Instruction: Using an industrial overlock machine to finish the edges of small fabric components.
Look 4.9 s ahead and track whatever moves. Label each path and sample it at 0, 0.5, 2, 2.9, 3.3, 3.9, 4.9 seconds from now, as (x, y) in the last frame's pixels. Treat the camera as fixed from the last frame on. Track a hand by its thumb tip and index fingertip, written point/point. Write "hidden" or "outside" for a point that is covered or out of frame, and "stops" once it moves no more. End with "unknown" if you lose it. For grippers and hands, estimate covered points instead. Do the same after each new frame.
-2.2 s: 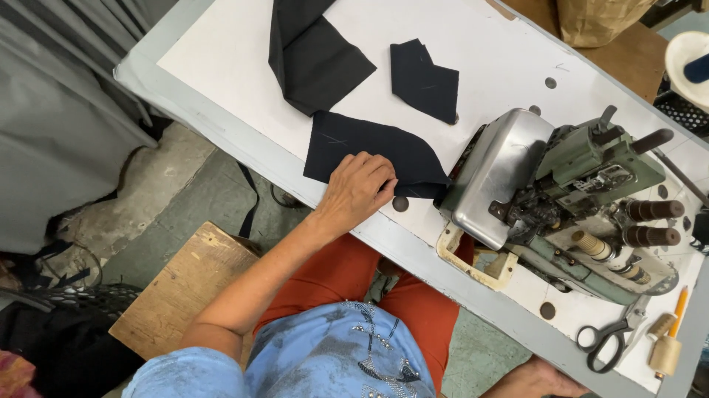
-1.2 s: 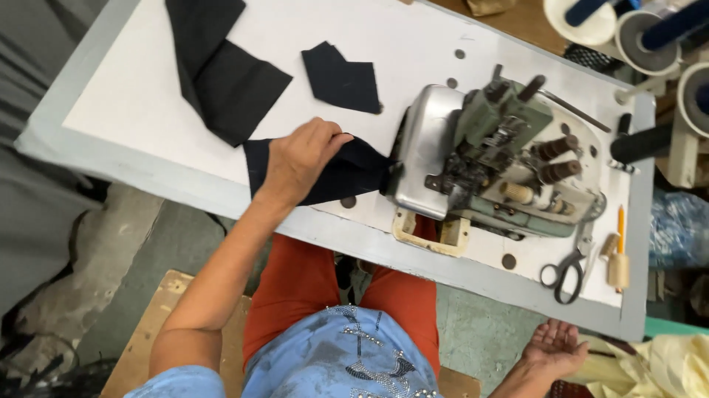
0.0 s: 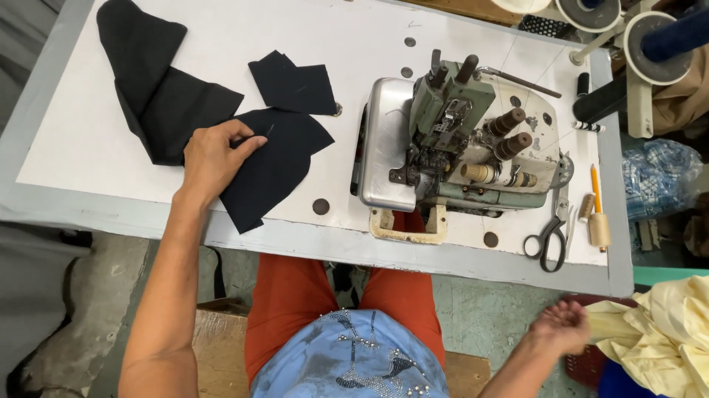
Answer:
dark navy curved fabric piece: (275, 160) (358, 257) (387, 197) (384, 190) stops
dark navy curved fabric piece: (271, 168) (257, 152) stops
left hand: (264, 139)/(256, 146) (387, 213)/(383, 214) (386, 206)/(405, 196) (401, 205)/(411, 192) stops
right hand: (577, 309)/(580, 313) (611, 320)/(590, 298) (412, 228)/(418, 196) (410, 229)/(419, 192) (410, 228)/(420, 194) (411, 226)/(420, 194) (419, 227)/(429, 196)

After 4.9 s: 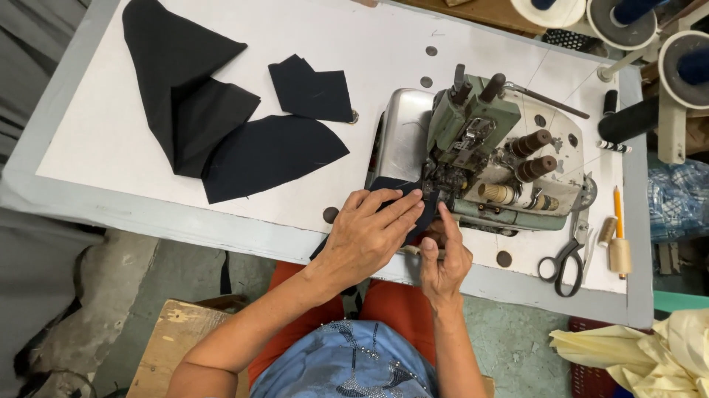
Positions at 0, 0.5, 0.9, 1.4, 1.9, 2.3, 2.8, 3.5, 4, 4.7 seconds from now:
dark navy curved fabric piece: (397, 199) (384, 218) (384, 218) (396, 201) (414, 220) stops
right hand: (431, 240)/(444, 209) (440, 241)/(450, 211) (440, 240)/(445, 212) (453, 235)/(442, 213) (414, 238)/(404, 237) (392, 243)/(387, 243) (395, 238)/(384, 245) stops

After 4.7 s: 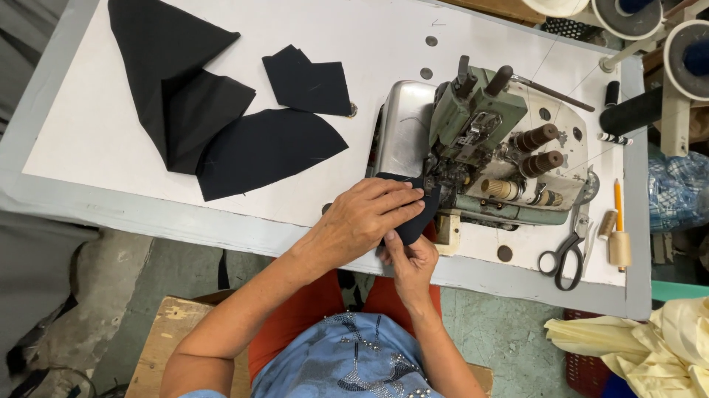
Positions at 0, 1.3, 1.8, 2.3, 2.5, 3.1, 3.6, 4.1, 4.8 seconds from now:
right hand: (391, 232)/(381, 237) (391, 233)/(381, 234) (390, 233)/(381, 232) (391, 235)/(379, 246) (393, 232)/(380, 247) (388, 234)/(380, 237) (375, 235)/(366, 235) (378, 236)/(370, 230) (380, 237)/(371, 230)

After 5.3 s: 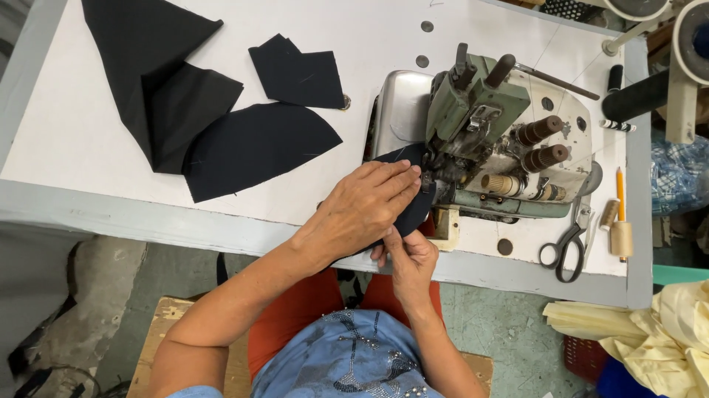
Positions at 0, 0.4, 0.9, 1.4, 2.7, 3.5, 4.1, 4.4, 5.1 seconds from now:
dark navy curved fabric piece: (411, 206) (409, 199) (401, 199) (403, 201) (396, 185) (394, 200) (394, 197) stops
left hand: (403, 196)/(418, 183) (403, 192)/(418, 175) (391, 178)/(413, 165) (403, 188)/(416, 179) (397, 197)/(414, 189) (399, 191)/(413, 183) (391, 150)/(393, 133) (401, 125)/(389, 121) (391, 142)/(389, 134)
right hand: (389, 229)/(377, 227) (397, 227)/(386, 229) (381, 232)/(387, 256) (382, 227)/(374, 228) (378, 225)/(369, 224) (396, 225)/(388, 223) (391, 230)/(384, 238) (388, 232)/(394, 258) (387, 235)/(388, 254)

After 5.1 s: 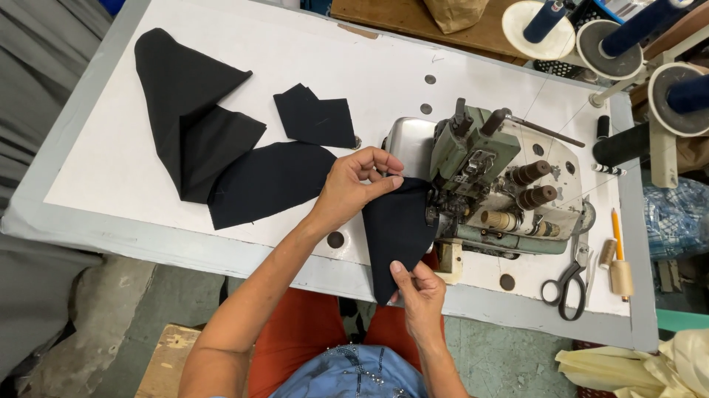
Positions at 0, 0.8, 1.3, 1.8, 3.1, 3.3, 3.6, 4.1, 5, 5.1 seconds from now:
dark navy curved fabric piece: (397, 228) (395, 226) (394, 224) (403, 232) (398, 207) (396, 204) (397, 201) (396, 202) (393, 189) (392, 188)
left hand: (400, 179)/(399, 171) (389, 176)/(388, 168) (385, 177)/(384, 168) (402, 195)/(407, 191) (419, 241)/(422, 236) (417, 242)/(420, 237) (419, 244)/(421, 238) (420, 243)/(422, 237) stops
right hand: (394, 265)/(395, 284) (393, 270)/(389, 282) (393, 273)/(390, 285) (388, 274)/(389, 285) (388, 277)/(386, 266) (391, 279)/(388, 268) (394, 280)/(390, 271) (395, 280)/(390, 273) (404, 266)/(396, 268) (406, 264)/(397, 268)

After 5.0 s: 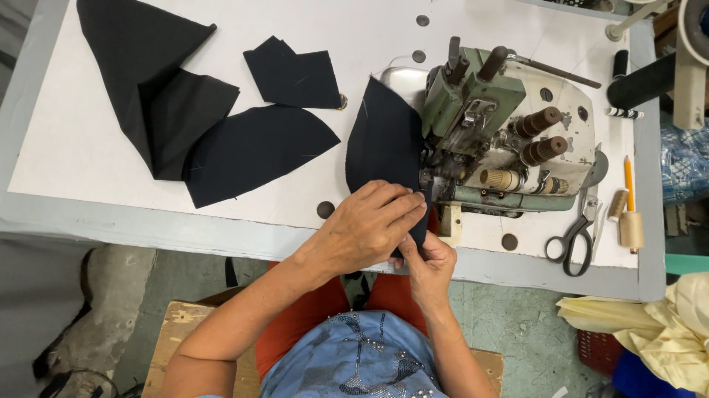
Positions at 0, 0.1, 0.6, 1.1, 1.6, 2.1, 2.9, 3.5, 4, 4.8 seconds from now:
dark navy curved fabric piece: (385, 155) (384, 154) (388, 149) (393, 136) (392, 119) (399, 119) (377, 152) (377, 158) (379, 169) (387, 171)
left hand: (417, 217)/(421, 211) (415, 218)/(422, 211) (406, 216)/(414, 209) (403, 211)/(413, 205) (402, 195)/(414, 184) (401, 82)/(403, 55) (370, 108)/(392, 86) (355, 122)/(355, 106) (347, 129)/(347, 128) (351, 133)/(345, 127)
right hand: (401, 236)/(393, 239) (403, 234)/(395, 238) (425, 244)/(415, 244) (412, 241)/(418, 211) (404, 232)/(420, 201) (413, 259)/(413, 238) (568, 239)/(563, 233) (565, 235)/(558, 234) (567, 234)/(559, 237) (594, 236)/(590, 240)

